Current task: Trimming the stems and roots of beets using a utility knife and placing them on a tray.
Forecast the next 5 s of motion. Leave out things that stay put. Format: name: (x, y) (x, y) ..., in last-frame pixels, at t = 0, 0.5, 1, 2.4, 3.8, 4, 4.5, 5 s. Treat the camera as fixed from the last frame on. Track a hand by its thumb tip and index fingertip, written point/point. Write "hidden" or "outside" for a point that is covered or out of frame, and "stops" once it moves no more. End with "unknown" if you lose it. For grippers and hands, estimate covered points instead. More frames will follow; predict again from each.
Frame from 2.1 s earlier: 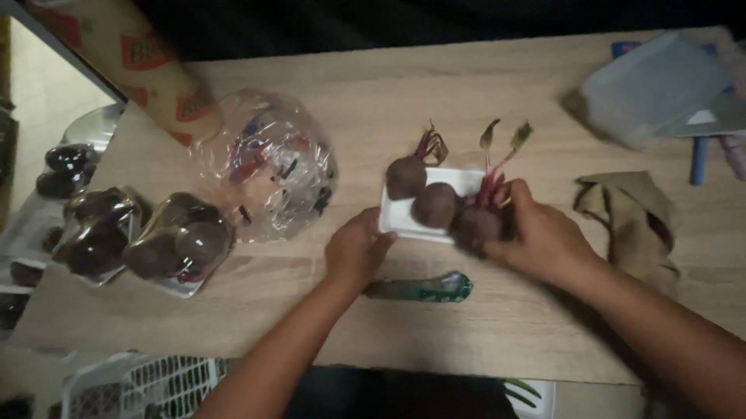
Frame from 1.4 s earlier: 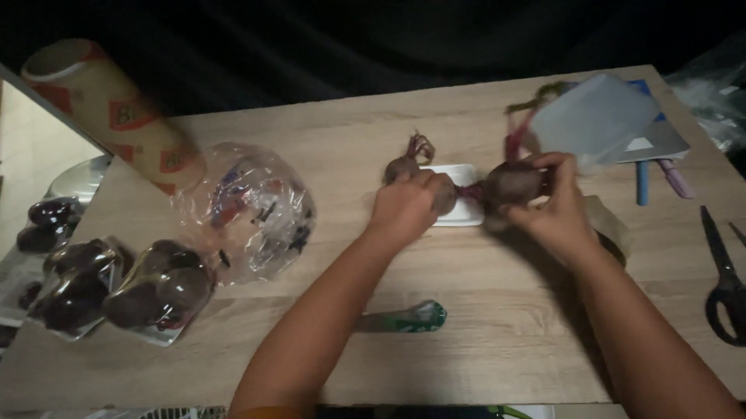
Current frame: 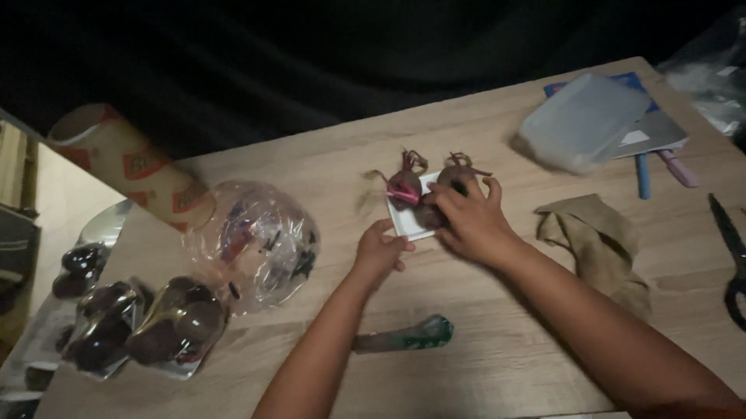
white foam tray: (420, 209) (452, 170) (458, 136) (420, 173) stops
small beet with curled stems: (403, 186) (413, 152) (423, 118) hidden hidden hidden hidden hidden
round beet with short stems: (457, 180) (464, 144) (468, 112) (442, 137) (442, 137) (442, 137) hidden hidden
beet with long pink leafy stems: (431, 212) (442, 167) (449, 131) (426, 148) stops
green utility knife: (406, 336) (406, 336) (406, 336) (432, 219) (430, 218) (432, 227) (431, 213) (438, 192)
plastic-wrapped tray of beets: (177, 326) (177, 326) (177, 326) (178, 321) (374, 262) (367, 258) (377, 255) (370, 227)
left hand: (406, 239)/(395, 223) (416, 195)/(413, 183) (431, 155)/(427, 148) (205, 355)/(166, 307) (350, 263)/(323, 233) (335, 262)/(311, 248) (376, 298)/(356, 231) (386, 252)/(357, 224)
right hand: (443, 234)/(429, 202) (437, 264)/(426, 248) (442, 246)/(436, 243) (445, 237)/(445, 215) (428, 227)/(433, 208) (386, 255)/(407, 228) (453, 219)/(436, 182) (447, 204)/(437, 181)

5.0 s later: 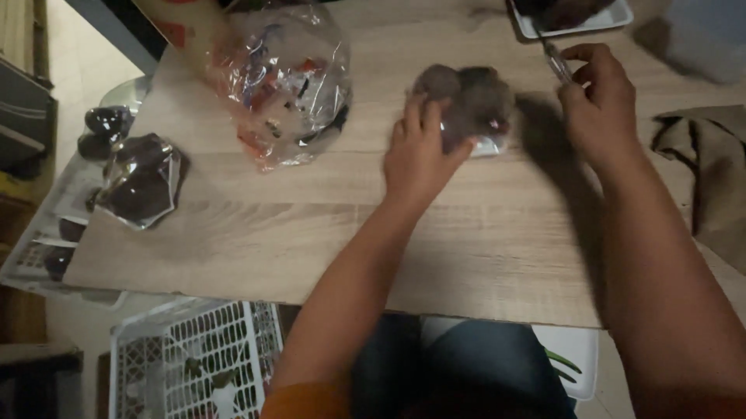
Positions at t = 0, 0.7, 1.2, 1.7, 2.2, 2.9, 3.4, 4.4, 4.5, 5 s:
green utility knife: (564, 72) (528, 150) (522, 151) (536, 153) (578, 142) (601, 154) stops
plastic-wrapped tray of beets: (463, 109) (449, 109) (450, 110) (451, 110) (455, 106) (457, 100) (456, 100) (439, 112) stops
left hand: (475, 144)/(445, 104) (452, 148)/(425, 100) (452, 150)/(427, 101) (453, 149)/(426, 101) (451, 151)/(470, 139) (470, 141)/(471, 137) (466, 141)/(469, 135) (421, 146)/(434, 146) (420, 140)/(432, 147) (430, 128)/(437, 134)
right hand: (571, 90)/(565, 58) (510, 157)/(517, 152) (500, 154)/(516, 155) (507, 154)/(531, 158) (547, 150)/(565, 147) (486, 154)/(476, 145) (471, 147)/(465, 146) (474, 154)/(477, 155) (479, 156)/(482, 154) (480, 160)/(483, 160)

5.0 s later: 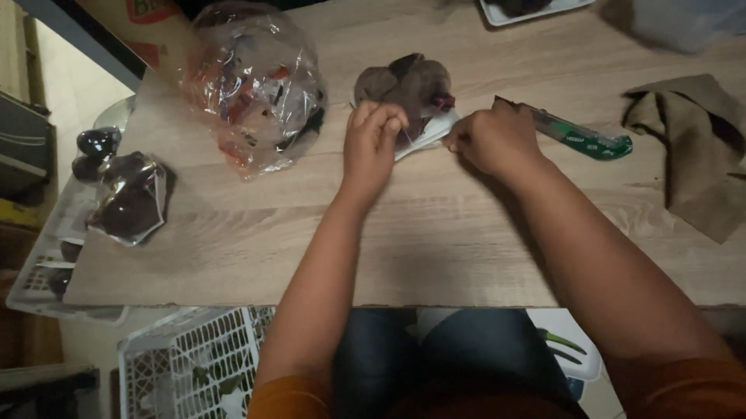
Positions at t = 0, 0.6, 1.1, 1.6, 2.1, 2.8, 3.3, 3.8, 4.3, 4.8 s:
plastic-wrapped tray of beets: (406, 101) (412, 103) (421, 100) (421, 95) (419, 102) (416, 112) (420, 117) (420, 123) (412, 133) (422, 122)
left hand: (396, 119)/(404, 125) (410, 131)/(416, 137) (423, 145)/(411, 119) (416, 134)/(408, 129) (401, 134)/(397, 121) (376, 117)/(368, 104) (430, 141)/(409, 110) (389, 115)/(382, 120) (359, 117)/(356, 119) (342, 117)/(341, 119)
right hand: (453, 147)/(456, 147) (419, 142)/(415, 120) (428, 127)/(433, 125) (429, 119)/(442, 116) (425, 120)/(437, 120) (421, 114)/(431, 118) (436, 105)/(441, 105) (420, 126)/(432, 125) (444, 112)/(452, 111) (499, 85)/(496, 91)

